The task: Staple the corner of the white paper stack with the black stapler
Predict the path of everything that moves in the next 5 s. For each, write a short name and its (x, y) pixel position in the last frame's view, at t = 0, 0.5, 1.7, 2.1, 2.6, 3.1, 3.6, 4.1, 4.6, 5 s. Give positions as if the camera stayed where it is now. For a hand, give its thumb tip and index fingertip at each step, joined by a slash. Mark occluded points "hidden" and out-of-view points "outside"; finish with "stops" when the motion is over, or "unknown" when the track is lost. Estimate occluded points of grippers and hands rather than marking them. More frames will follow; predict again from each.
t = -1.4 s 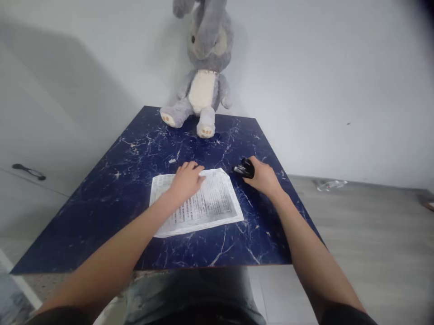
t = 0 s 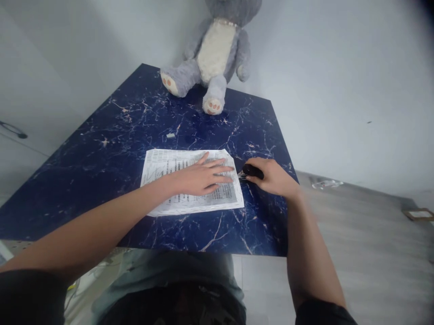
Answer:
black stapler: (252, 172) (250, 176) (245, 174) (240, 173) (233, 173) (258, 164) (230, 165) (233, 165) (230, 165) (228, 164)
white printed paper stack: (192, 182) (191, 183) (182, 180) (181, 180) (180, 179) (188, 172) (196, 175) stops
left hand: (218, 186)/(235, 184) (220, 193)/(237, 190) (218, 188)/(225, 165) (218, 190)/(227, 185) (218, 190)/(227, 187) (213, 191)/(228, 191) (209, 147)/(213, 149) (209, 149)/(214, 153) (202, 135)/(210, 147) (200, 133)/(206, 140)
right hand: (249, 176)/(245, 172) (245, 180)/(243, 177) (240, 178)/(241, 176) (236, 176)/(236, 174) (228, 175)/(231, 174) (259, 170)/(258, 163) (228, 168)/(224, 152) (246, 162)/(233, 155) (246, 176)/(232, 157) (234, 171)/(223, 158)

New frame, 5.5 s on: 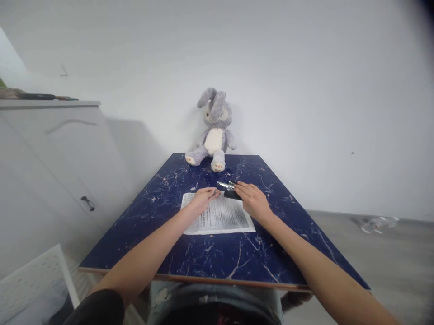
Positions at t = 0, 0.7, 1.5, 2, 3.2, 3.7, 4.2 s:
black stapler: (232, 190) (234, 208) (234, 208) (234, 208) (238, 201) stops
small strip of staples: (193, 189) (193, 189) (193, 189) (194, 188) (219, 196) stops
left hand: (217, 190)/(217, 190) (229, 196)/(224, 184) (196, 181)/(198, 180) (196, 189)/(196, 189) (221, 201)/(222, 200) stops
right hand: (244, 195)/(232, 191) (233, 203)/(231, 189) (254, 183)/(253, 178) (253, 191)/(248, 190) (238, 205)/(234, 197) stops

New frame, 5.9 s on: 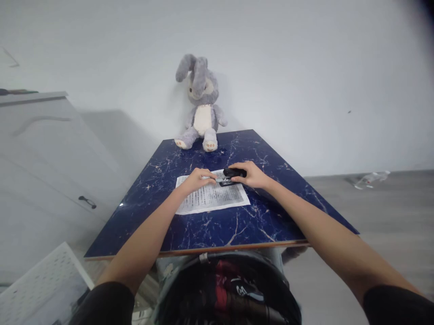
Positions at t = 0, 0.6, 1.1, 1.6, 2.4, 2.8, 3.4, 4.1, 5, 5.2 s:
black stapler: (233, 176) (237, 164) (247, 168) (245, 172) (243, 177) (245, 174) (241, 175) (237, 177) (234, 179) (235, 179)
left hand: (217, 182)/(219, 180) (213, 171)/(214, 168) (205, 173)/(207, 173) (209, 177)/(210, 175) (203, 171)/(204, 169) (196, 169)/(196, 169) (196, 170)/(196, 172) stops
right hand: (230, 179)/(226, 170) (234, 167)/(233, 160) (245, 170)/(243, 165) (242, 177)/(240, 171) (238, 185)/(238, 181) (240, 179)/(239, 177) (234, 180)/(237, 179) (230, 180)/(230, 180) stops

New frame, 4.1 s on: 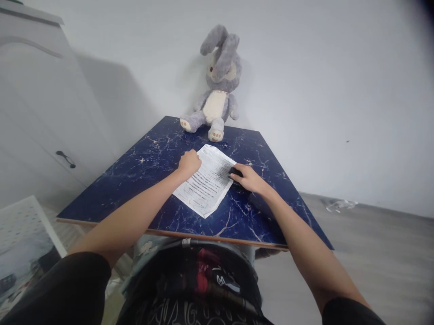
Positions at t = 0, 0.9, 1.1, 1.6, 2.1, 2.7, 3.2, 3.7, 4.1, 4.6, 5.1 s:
black stapler: (236, 173) (231, 174) (232, 175) (232, 175) (256, 177) (243, 170) (236, 177) (234, 176) (230, 170) (224, 169) (236, 169)
white printed paper stack: (205, 180) (205, 180) (205, 181) (206, 178) (206, 185) (211, 192) stops
left hand: (198, 158)/(196, 159) (197, 159)/(196, 160) (197, 159)/(196, 160) (197, 158)/(195, 158) (210, 167)/(209, 162) (218, 169)/(223, 163) (221, 163)/(223, 165) (220, 159)/(222, 165) (214, 151)/(219, 157) (216, 162)/(219, 162) (187, 147)/(190, 147)
right hand: (231, 174)/(231, 175) (227, 176)/(229, 177) (228, 176)/(229, 177) (225, 180)/(227, 177) (252, 180)/(244, 174) (242, 170)/(236, 161) (246, 176)/(235, 167) (245, 178)/(234, 170) (237, 176)/(226, 167) (231, 172)/(221, 169) (237, 175)/(235, 170)

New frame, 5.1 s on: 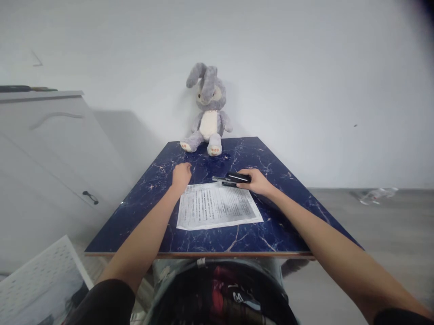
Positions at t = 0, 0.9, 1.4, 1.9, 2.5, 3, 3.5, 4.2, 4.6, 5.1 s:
black stapler: (236, 180) (234, 189) (234, 189) (234, 189) (233, 187) (231, 187) (232, 187) (231, 190) (228, 192) (246, 172)
left hand: (188, 167)/(192, 166) (192, 164)/(195, 162) (226, 180)/(229, 174) (227, 180)/(229, 175) (216, 182)/(215, 181) (218, 192)/(216, 189) (217, 194)/(218, 189) (221, 200)/(220, 189) (223, 199)/(222, 190) (217, 182)/(216, 180)
right hand: (238, 186)/(235, 181) (253, 174)/(248, 173) (234, 175)/(236, 171) (229, 179)/(231, 175) (231, 192)/(231, 188) (231, 191)/(233, 189) (231, 192)/(233, 189) (229, 197)/(228, 190) (226, 198)/(223, 191) (243, 176)/(243, 171)

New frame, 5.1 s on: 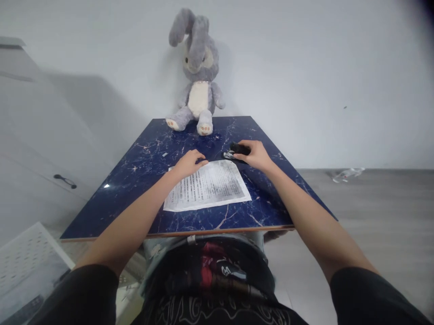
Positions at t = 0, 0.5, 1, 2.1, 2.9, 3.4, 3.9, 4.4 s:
black stapler: (237, 152) (245, 156) (244, 161) (237, 166) (239, 165) (239, 165) (243, 166) (242, 164)
white printed paper stack: (206, 186) (204, 181) (202, 179) (201, 180) (200, 175) (199, 175) (202, 181) (203, 185)
left hand: (206, 163)/(206, 160) (202, 161)/(203, 159) (199, 160)/(199, 156) (199, 160)/(200, 156) (195, 156)/(195, 152) (195, 156)/(195, 151) (200, 160)/(200, 157) (204, 164)/(205, 161)
right hand: (235, 156)/(235, 151) (246, 160)/(243, 155) (242, 168)/(238, 162) (233, 156)/(232, 163) (234, 157)/(244, 163) (235, 156)/(244, 163) (238, 155)/(247, 162) (238, 154)/(248, 161)

